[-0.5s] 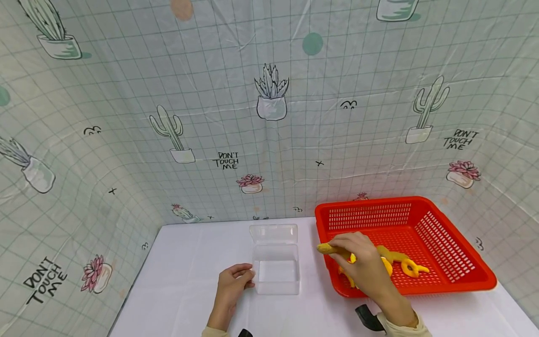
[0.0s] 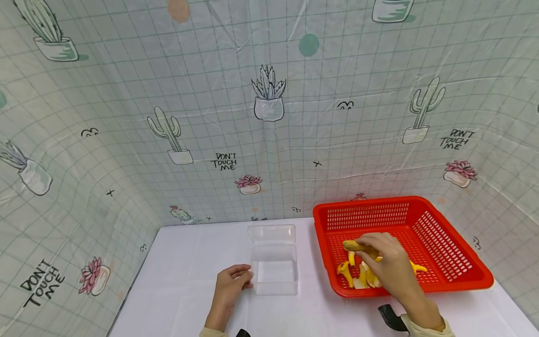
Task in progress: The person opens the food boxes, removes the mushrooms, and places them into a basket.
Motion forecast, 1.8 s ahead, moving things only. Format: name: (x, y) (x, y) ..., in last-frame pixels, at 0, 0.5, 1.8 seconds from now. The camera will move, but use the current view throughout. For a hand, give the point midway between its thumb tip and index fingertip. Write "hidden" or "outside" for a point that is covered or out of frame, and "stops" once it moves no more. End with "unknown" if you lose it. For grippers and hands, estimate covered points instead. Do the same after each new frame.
long yellow-brown mushroom: (360, 247) (381, 247) (387, 255)
right hand: (356, 247) (378, 246) (392, 246)

